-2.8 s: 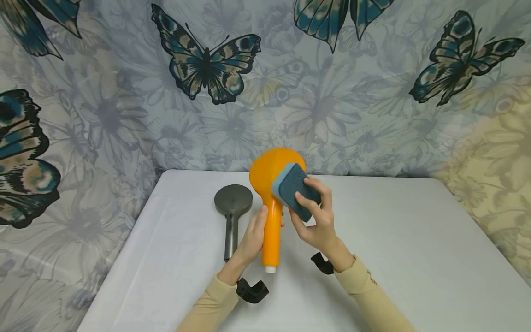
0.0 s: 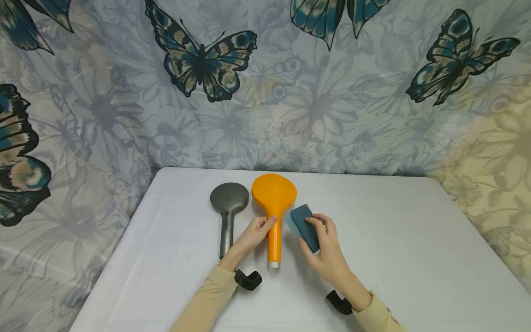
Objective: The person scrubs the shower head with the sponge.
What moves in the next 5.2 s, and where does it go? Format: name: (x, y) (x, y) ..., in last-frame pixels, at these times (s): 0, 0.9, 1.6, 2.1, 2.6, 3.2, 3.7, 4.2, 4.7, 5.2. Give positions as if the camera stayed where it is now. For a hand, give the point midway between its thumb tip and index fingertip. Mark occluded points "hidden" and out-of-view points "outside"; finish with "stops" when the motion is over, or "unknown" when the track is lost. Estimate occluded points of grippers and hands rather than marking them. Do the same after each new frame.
gray shower head: (228, 213) (228, 213) (228, 213) (228, 213) (228, 213) (229, 214) (248, 196) (265, 206) stops
blue sponge: (305, 227) (312, 232) (312, 233) (312, 232) (312, 233) (311, 233) (302, 201) (279, 173) (279, 169) (279, 165)
left hand: (281, 227) (284, 227) (281, 228) (262, 211) (232, 218) (238, 222) (256, 211) (273, 221) stops
right hand: (309, 233) (312, 235) (312, 234) (315, 230) (313, 234) (315, 236) (304, 207) (283, 184) unknown

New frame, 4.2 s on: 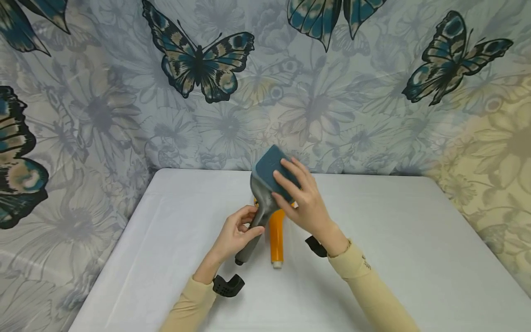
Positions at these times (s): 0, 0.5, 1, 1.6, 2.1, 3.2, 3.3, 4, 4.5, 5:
blue sponge: (277, 173) (277, 169) (277, 166) (287, 160) (275, 170) (278, 180) (265, 194) (270, 191) (300, 169) (290, 172)

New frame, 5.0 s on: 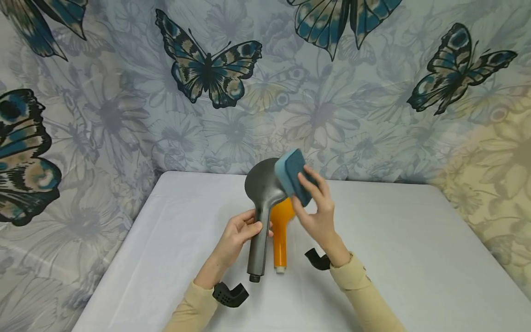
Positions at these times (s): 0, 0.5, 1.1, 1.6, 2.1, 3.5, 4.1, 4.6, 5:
blue sponge: (295, 177) (303, 182) (312, 178) (309, 173) (310, 180) (313, 182) (293, 192) (275, 209) (291, 197)
left hand: (273, 219) (274, 218) (270, 216) (269, 221) (260, 213) (263, 213) (260, 214) (261, 217) (267, 214)
right hand: (303, 186) (315, 185) (321, 180) (320, 175) (320, 181) (320, 187) (295, 202) (278, 218) (293, 209)

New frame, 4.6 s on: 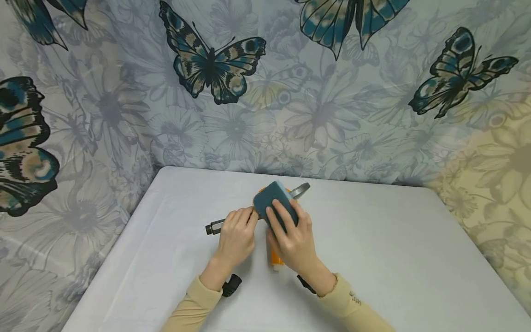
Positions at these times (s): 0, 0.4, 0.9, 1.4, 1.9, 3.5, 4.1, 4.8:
gray shower head: (265, 208) (266, 211) (266, 198) (272, 210) (278, 214) (260, 196) (259, 198) (253, 201)
blue sponge: (276, 207) (293, 195) (324, 179) (277, 189) (304, 177) (263, 214) (253, 242) (244, 267)
left hand: (261, 215) (267, 213) (266, 214) (280, 220) (282, 226) (262, 213) (262, 209) (260, 213)
right hand: (279, 217) (295, 208) (332, 184) (282, 204) (306, 185) (269, 228) (262, 258) (255, 282)

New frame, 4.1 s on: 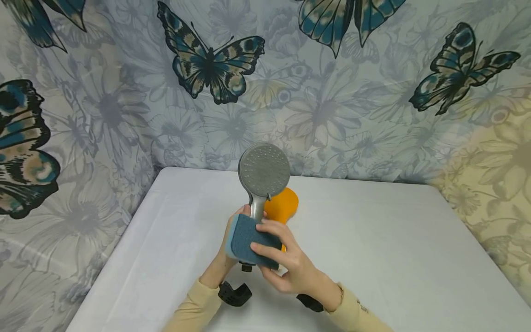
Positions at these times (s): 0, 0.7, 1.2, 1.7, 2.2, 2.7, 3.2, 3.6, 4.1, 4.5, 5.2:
gray shower head: (259, 197) (253, 200) (255, 202) (249, 200) (244, 198) (237, 194) (253, 204) (241, 198) (247, 198) (238, 197) (248, 203)
blue sponge: (253, 242) (245, 266) (266, 209) (259, 240) (261, 218) (252, 247) (261, 197) (245, 245) (253, 209) (245, 252) (257, 204)
left hand: (263, 209) (260, 213) (266, 218) (258, 210) (255, 210) (250, 201) (263, 220) (250, 204) (253, 214) (248, 199) (255, 212)
right hand: (262, 257) (255, 281) (271, 223) (264, 255) (265, 231) (258, 262) (263, 212) (251, 263) (257, 224) (252, 266) (261, 218)

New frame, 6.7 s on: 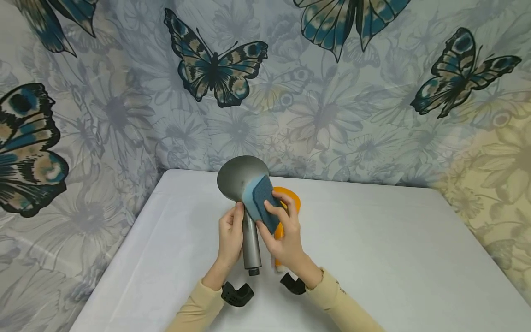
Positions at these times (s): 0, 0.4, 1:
blue sponge: (262, 204) (253, 231) hidden
left hand: (254, 209) (243, 203) unknown
right hand: (267, 216) (259, 240) unknown

